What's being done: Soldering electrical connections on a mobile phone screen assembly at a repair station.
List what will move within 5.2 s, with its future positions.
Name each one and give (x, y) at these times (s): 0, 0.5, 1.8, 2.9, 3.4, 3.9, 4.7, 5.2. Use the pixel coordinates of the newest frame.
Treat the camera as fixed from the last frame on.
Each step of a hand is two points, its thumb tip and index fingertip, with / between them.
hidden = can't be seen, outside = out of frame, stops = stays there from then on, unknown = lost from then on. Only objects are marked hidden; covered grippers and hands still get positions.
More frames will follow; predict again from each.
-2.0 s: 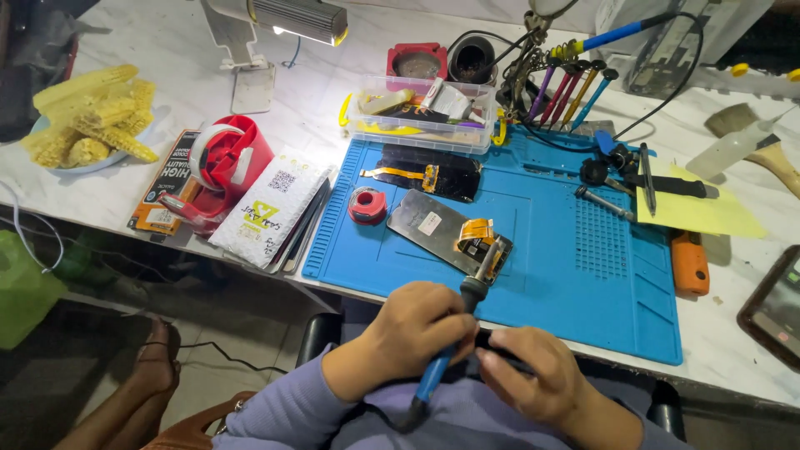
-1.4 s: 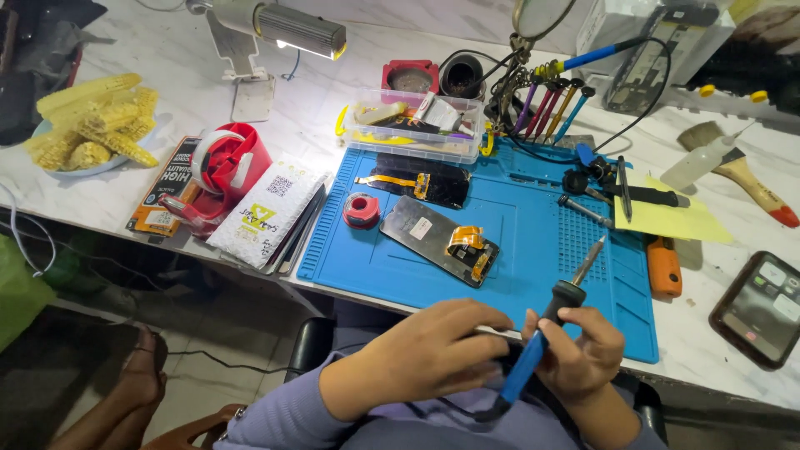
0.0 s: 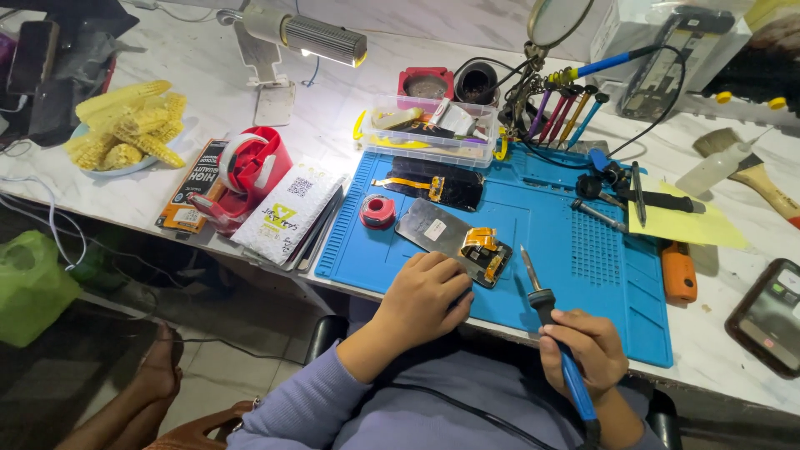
blue-handled soldering iron: (554, 335) (544, 339) (541, 340) (545, 341) (554, 340) (554, 343) (557, 344) (546, 354)
silver phone screen assembly with orange flex cable: (452, 241) (452, 241) (452, 241) (452, 241) (455, 237) (459, 262) (456, 267) (454, 267)
left hand: (471, 295)/(463, 290) (474, 287)/(465, 283) (475, 290)/(480, 278) (476, 290)/(475, 280) (472, 253)/(480, 240) (473, 261)/(472, 258) (494, 282)/(488, 278) (478, 272)/(467, 276)
right hand: (544, 338)/(547, 329) (543, 344)/(544, 339) (542, 341)/(541, 341) (543, 339)/(544, 339) (550, 341)/(549, 335) (553, 348)/(552, 339) (556, 348)/(555, 340) (547, 355)/(543, 352)

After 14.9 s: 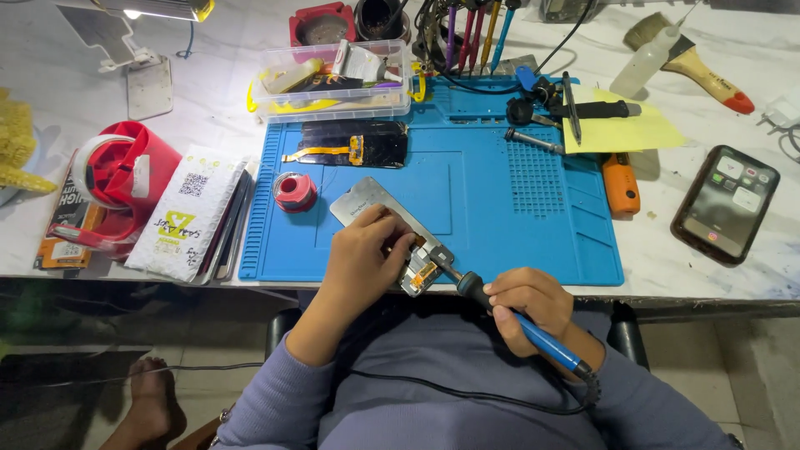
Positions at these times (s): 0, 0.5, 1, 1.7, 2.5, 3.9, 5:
blue-handled soldering iron: (501, 306) (499, 309) (500, 310) (501, 307) (499, 309) (510, 287) (497, 302)
right hand: (496, 306)/(495, 305) (495, 308)/(494, 307) (499, 307)/(494, 306) (498, 302)/(495, 303) (496, 305)/(493, 306) (489, 286)/(516, 297) (504, 296)/(497, 297)

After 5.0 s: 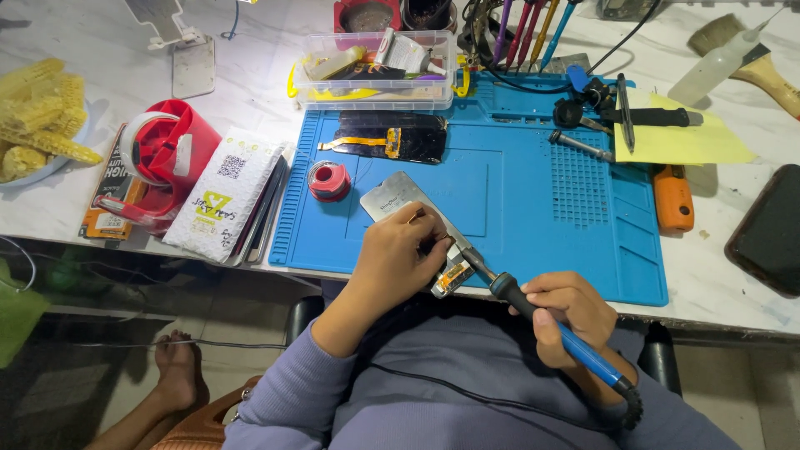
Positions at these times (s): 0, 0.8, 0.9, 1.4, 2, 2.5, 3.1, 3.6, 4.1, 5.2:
blue-handled soldering iron: (532, 310) (539, 312) (539, 313) (539, 311) (540, 315) (536, 303) (509, 277) (462, 241) (448, 235) (465, 245)
red solder wire spool: (329, 181) (329, 181) (329, 181) (327, 181) (355, 250) (367, 291) (349, 225) stops
smartphone in dark case: (769, 231) (769, 231) (769, 231) (769, 231) (769, 231) (769, 231) (769, 231) (769, 231) (799, 224) (794, 224)
left hand: (447, 241)/(436, 246) (447, 255)/(442, 246) (430, 262)/(430, 244) (341, 184)/(327, 164) (368, 261)/(374, 231) (380, 303)/(386, 269) (439, 343)/(435, 307) (450, 325)/(434, 352) (437, 322)/(424, 343) (446, 329)/(427, 344)
right hand: (541, 305)/(532, 305) (548, 307)/(543, 304) (548, 306)/(543, 303) (546, 308)/(541, 305) (547, 312)/(540, 306) (536, 305)/(534, 299) (499, 300)/(497, 284) (691, 213)/(772, 178) (753, 213)/outside (752, 219)/outside

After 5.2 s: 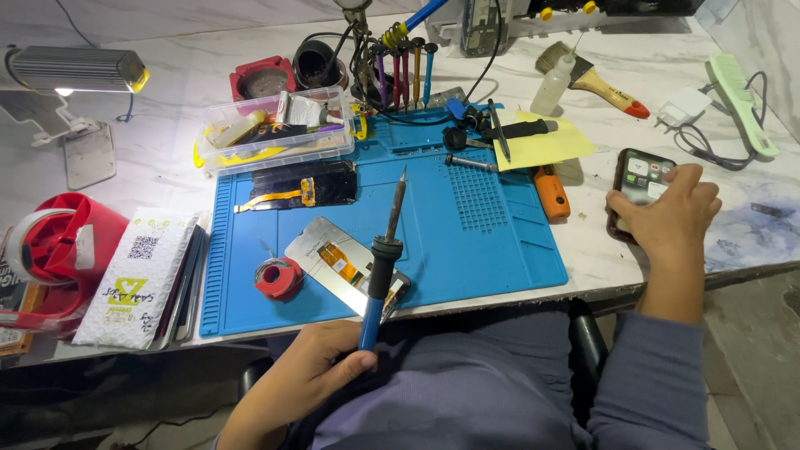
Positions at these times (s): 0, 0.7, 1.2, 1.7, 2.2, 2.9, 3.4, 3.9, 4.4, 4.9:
blue-handled soldering iron: (381, 273) (385, 274) (394, 282) (423, 313) (471, 280) (458, 295) (456, 316) (470, 283) (471, 316) (464, 322)
left hand: (377, 353)/(368, 374) (379, 351)/(367, 372) (386, 367)/(360, 387) (415, 412)/(402, 412) (296, 292)/(276, 255) (313, 331)/(330, 321) (342, 326)/(349, 322) (339, 325)/(343, 318) (349, 333)/(351, 323) (353, 330)/(355, 323)
right hand: (613, 197)/(668, 182) (610, 198)/(666, 187) (574, 226)/(589, 236) (408, 335)/(416, 329) (456, 297)/(464, 286) (449, 315)/(452, 301) (450, 328)/(446, 311) (455, 292)/(464, 286) (478, 318)/(467, 309) (467, 321)/(455, 315)

